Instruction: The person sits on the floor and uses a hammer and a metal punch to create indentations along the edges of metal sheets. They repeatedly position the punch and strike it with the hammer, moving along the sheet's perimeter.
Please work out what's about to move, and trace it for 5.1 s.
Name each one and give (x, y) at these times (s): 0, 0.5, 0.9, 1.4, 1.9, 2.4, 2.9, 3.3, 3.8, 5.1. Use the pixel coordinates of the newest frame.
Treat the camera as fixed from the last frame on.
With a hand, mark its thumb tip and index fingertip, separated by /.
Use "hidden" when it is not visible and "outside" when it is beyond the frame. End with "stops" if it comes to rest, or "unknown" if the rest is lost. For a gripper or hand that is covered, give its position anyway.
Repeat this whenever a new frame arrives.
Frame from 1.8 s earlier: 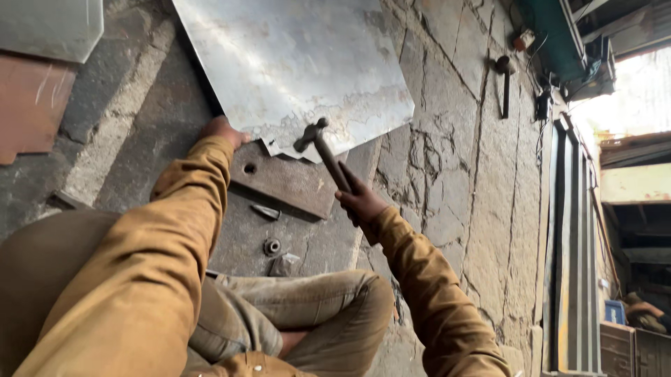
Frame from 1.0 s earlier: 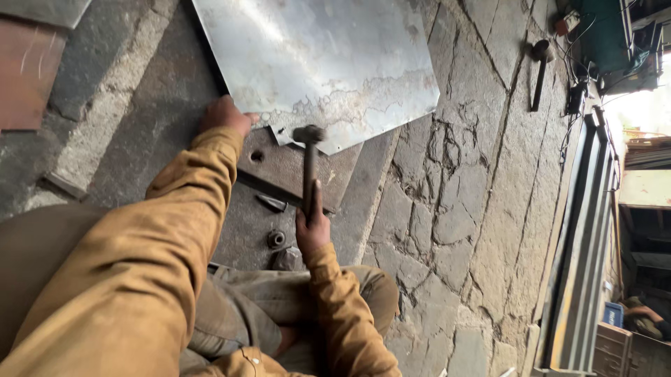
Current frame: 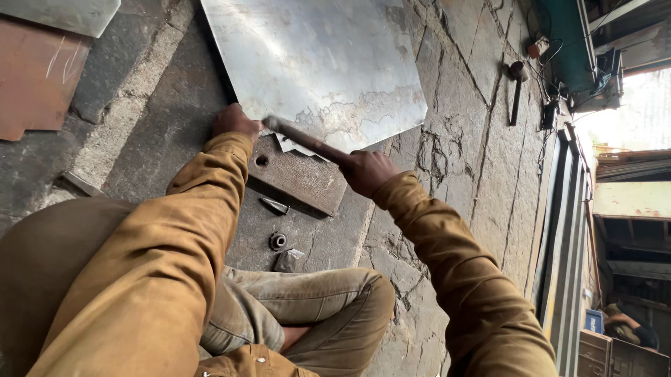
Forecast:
ball-peen hammer with wooden handle: (315, 146) (354, 223) (312, 222) (314, 228) (304, 226) (268, 304) stops
notched steel sheet with a wavy stain: (317, 61) (304, 56) (300, 57) (295, 60) (297, 72) (300, 72) (301, 72) (371, 97) (443, 150) (437, 154)
notched steel sheet with small rust spots: (58, 13) (58, 13) (58, 13) (58, 13) (58, 13) (58, 13) (58, 13) hidden hidden outside
left hand: (261, 122)/(243, 116) (250, 135)/(230, 128) (243, 149)/(227, 146) (245, 142)/(222, 143) (245, 140)/(227, 141) (231, 123)/(229, 142) (229, 122)/(216, 146) (255, 150)/(232, 174) (348, 166)/(335, 159) (116, 13)/(132, 32)
right hand: (344, 165)/(345, 159) (343, 257)/(361, 222) (297, 261)/(319, 226) (297, 260)/(321, 227) (289, 260)/(311, 226) (284, 271)/(280, 259) (366, 162)/(354, 160) (390, 223)/(380, 216) (397, 261)/(404, 263) (270, 158)/(254, 143)

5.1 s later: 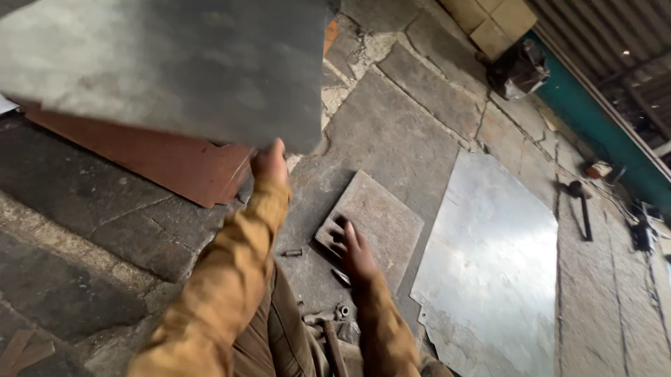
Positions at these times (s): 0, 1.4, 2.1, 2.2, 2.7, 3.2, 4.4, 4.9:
notched steel sheet with small rust spots: (183, 63) (395, 162) (382, 188) (379, 184) (384, 180) (386, 178) (385, 192) (395, 187)
long thin metal punch: hidden hidden (295, 288) (295, 288) (295, 288) (295, 288) (295, 288) (322, 249)
small round steel nut die: (343, 311) (343, 311) (351, 293) (351, 286) (335, 228) (333, 219) (333, 219) hidden
left hand: (274, 146)/(278, 155) (361, 246)/(363, 251) (311, 190)/(299, 195) (314, 194)/(303, 199) (315, 165)/(310, 168) (314, 167)/(307, 168) (300, 179)/(287, 182) (284, 298)/(286, 293)
right hand: (352, 233)/(339, 224) (458, 283)/(455, 283) (344, 303)/(344, 284) (343, 304)/(346, 285) (329, 238)/(343, 231) (343, 232)/(347, 237) (362, 235)/(355, 237) (361, 307)/(357, 308)

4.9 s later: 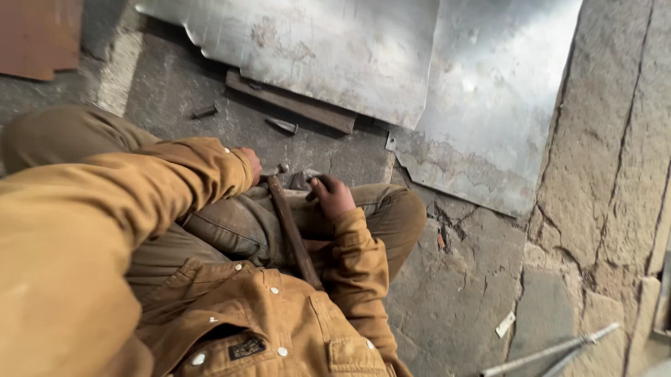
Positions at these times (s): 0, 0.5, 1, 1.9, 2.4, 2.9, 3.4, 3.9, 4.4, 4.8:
ball-peen hammer with wooden handle: (289, 225) (290, 212) (297, 214) (336, 153) (339, 81) (335, 91) (300, 205) (305, 221) stops
notched steel sheet with small rust spots: (309, 42) (309, 42) (309, 42) (309, 42) (309, 42) (309, 42) (309, 42) (297, 17) (280, 14) (275, 15)
long thin metal punch: (233, 126) (248, 59) (251, 26) (280, 24) (283, 45) (281, 45) outside (214, 94) (149, 51) (147, 37)
left hand: (236, 185)/(238, 179) (241, 75)/(244, 73) (265, 12)/(257, 9) (296, 44)/(297, 38) (301, 64)/(302, 56) (295, 59)/(302, 50) (242, 15)/(240, 28) (204, 49)/(197, 59) (136, 17)/(136, 27) outside
right hand: (313, 180)/(312, 180) (296, 226)/(302, 201) (303, 218)/(294, 221) (327, 191)/(347, 160) (347, 124)/(365, 89) (338, 144)/(351, 96) (304, 214)/(300, 198) (410, 135)/(403, 134) (379, 129)/(381, 131) (376, 126)/(376, 130)

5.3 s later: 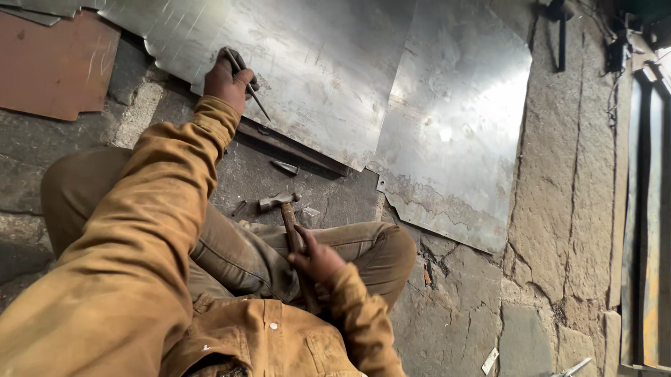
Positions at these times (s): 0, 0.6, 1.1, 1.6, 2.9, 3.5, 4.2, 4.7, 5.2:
ball-peen hammer with wooden handle: (295, 241) (300, 222) (344, 135) (335, 151) (306, 256) (306, 256) (306, 256) (296, 250) (468, 163)
long thin metal punch: (247, 85) (273, 93) (287, 98) (283, 106) (183, 98) (171, 93) (210, 63) (253, 85) (292, 101)
left hand: (249, 69)/(242, 66) (284, 88)/(283, 83) (295, 105)/(301, 101) (291, 104)/(291, 99) (182, 69)/(171, 75) (178, 73)/(157, 76) (217, 62)/(207, 54) (259, 73)/(251, 68) (303, 112)/(304, 104)
right hand: (298, 256)/(302, 232) (300, 236)/(301, 231) (345, 176)/(360, 133) (337, 192)/(348, 153) (332, 151)/(335, 161) (332, 142)/(332, 150) (332, 175)/(331, 185) (302, 259)/(296, 246) (427, 196)/(457, 168)

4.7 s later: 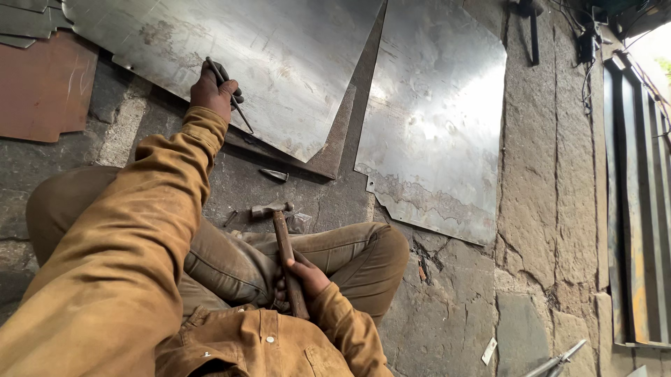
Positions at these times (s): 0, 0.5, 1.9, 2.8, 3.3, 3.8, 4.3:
ball-peen hammer with wooden handle: (286, 254) (440, 152) (295, 267) (295, 267) (295, 267) (295, 267) (287, 256)
notched steel sheet with small rust spots: (246, 50) (246, 50) (246, 50) (240, 61) (233, 62) (232, 41) (232, 41)
long thin metal punch: (229, 95) (269, 107) (217, 100) (168, 108) (153, 109) (201, 83) (221, 93)
left hand: (234, 83)/(226, 79) (281, 117)/(281, 110) (216, 89)/(214, 96) (171, 87)/(142, 98) (160, 89)/(136, 95) (199, 72)/(186, 62) (223, 79)/(211, 67)
right hand: (292, 263)/(286, 250) (404, 187)/(429, 157) (315, 247)/(312, 247) (274, 130)/(281, 133) (266, 126)/(273, 132) (286, 141)/(290, 148) (289, 283)/(297, 253)

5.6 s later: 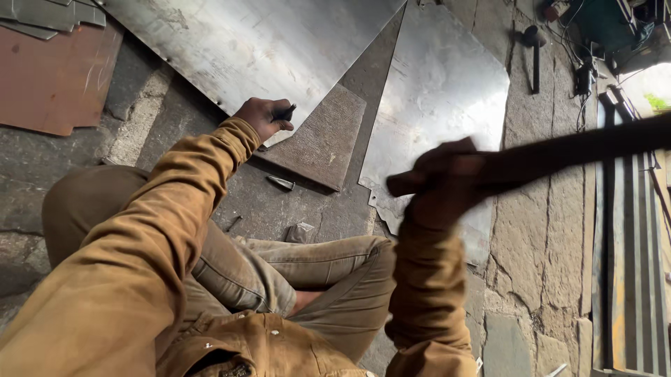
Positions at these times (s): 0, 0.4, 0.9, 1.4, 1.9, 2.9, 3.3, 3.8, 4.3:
ball-peen hammer with wooden handle: (566, 150) (507, 113) (318, 226) (289, 277) stops
notched steel sheet with small rust spots: (262, 44) (262, 44) (262, 44) (262, 44) (259, 22) (372, 86) (354, 90) (351, 92) (357, 96)
long thin metal punch: (281, 115) (275, 116) (261, 113) (201, 61) (193, 121) (215, 104) stops
left hand: (293, 126)/(286, 117) (288, 126)/(285, 112) (274, 108)/(270, 102) (211, 60)/(202, 64) (198, 87)/(193, 103) (230, 102)/(205, 106) (227, 119)/(211, 116) stops
right hand: (442, 155)/(427, 153) (446, 150)/(436, 150) (314, 248)/(327, 215) (307, 258)/(306, 254) (326, 94)/(321, 106) (321, 154)/(317, 152) (306, 160)/(302, 159) (304, 158)/(300, 158) (301, 171)/(295, 182)

